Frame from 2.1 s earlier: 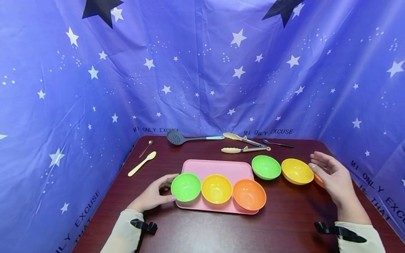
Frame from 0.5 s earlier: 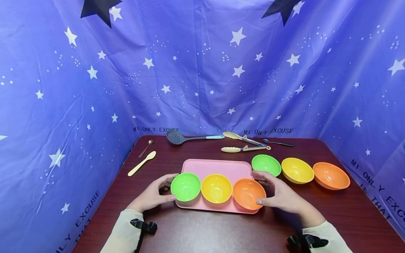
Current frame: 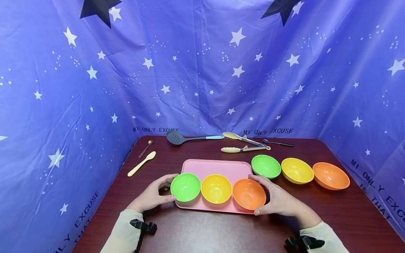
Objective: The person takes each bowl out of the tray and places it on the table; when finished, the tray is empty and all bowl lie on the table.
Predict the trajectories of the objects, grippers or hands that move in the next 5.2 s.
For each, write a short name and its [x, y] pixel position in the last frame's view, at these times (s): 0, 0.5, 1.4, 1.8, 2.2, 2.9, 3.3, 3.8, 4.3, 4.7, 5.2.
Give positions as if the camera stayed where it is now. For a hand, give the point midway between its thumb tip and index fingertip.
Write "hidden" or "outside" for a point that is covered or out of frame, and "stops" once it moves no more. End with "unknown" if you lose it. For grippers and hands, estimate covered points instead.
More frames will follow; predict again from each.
orange plastic bowl: [249, 195] [249, 194] [252, 191] [258, 189] [268, 191] [276, 194] stops
right hand: [255, 194] [254, 195] [257, 192] [263, 190] [273, 192] [281, 196] [280, 197] [279, 196] [278, 197] [278, 197] [279, 191]

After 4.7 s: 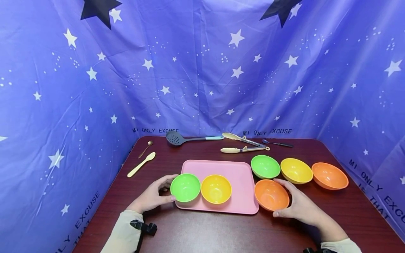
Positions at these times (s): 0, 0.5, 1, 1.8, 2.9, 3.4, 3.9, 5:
yellow plastic bowl: [216, 190] [216, 190] [216, 190] [216, 190] [216, 189] [219, 187] [225, 183] [254, 175]
right hand: [277, 197] [279, 191] [258, 182] [229, 187] [221, 190] [223, 188] [230, 184] [261, 176]

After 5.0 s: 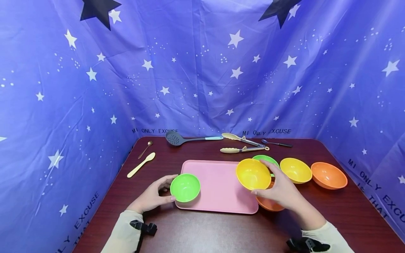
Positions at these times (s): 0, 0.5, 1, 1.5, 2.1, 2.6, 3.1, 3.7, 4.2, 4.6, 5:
yellow plastic bowl: [253, 175] [272, 176] [292, 179] [301, 187] [307, 194] [307, 198] stops
right hand: [260, 176] [280, 176] [300, 179] [309, 187] [316, 194] [317, 198] [316, 198] [316, 199] [318, 190] [313, 181] [300, 172]

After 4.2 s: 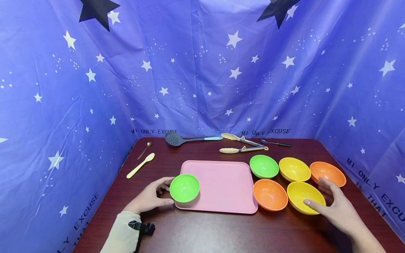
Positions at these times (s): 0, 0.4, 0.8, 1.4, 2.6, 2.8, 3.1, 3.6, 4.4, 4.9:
right hand: [317, 190] [312, 181] [299, 171] [274, 165] [229, 173] [223, 175] [214, 179] [204, 182] [196, 187] [193, 188]

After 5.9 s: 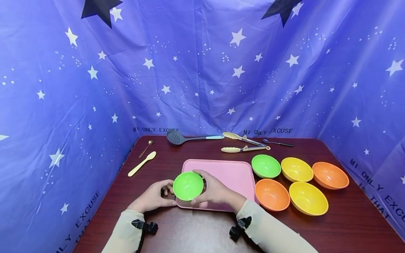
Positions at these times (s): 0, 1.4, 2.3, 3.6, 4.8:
green plastic bowl: [188, 186] [226, 173] [278, 170] [340, 186] [351, 205]
right hand: [194, 187] [233, 176] [287, 173] [350, 190] [364, 207]

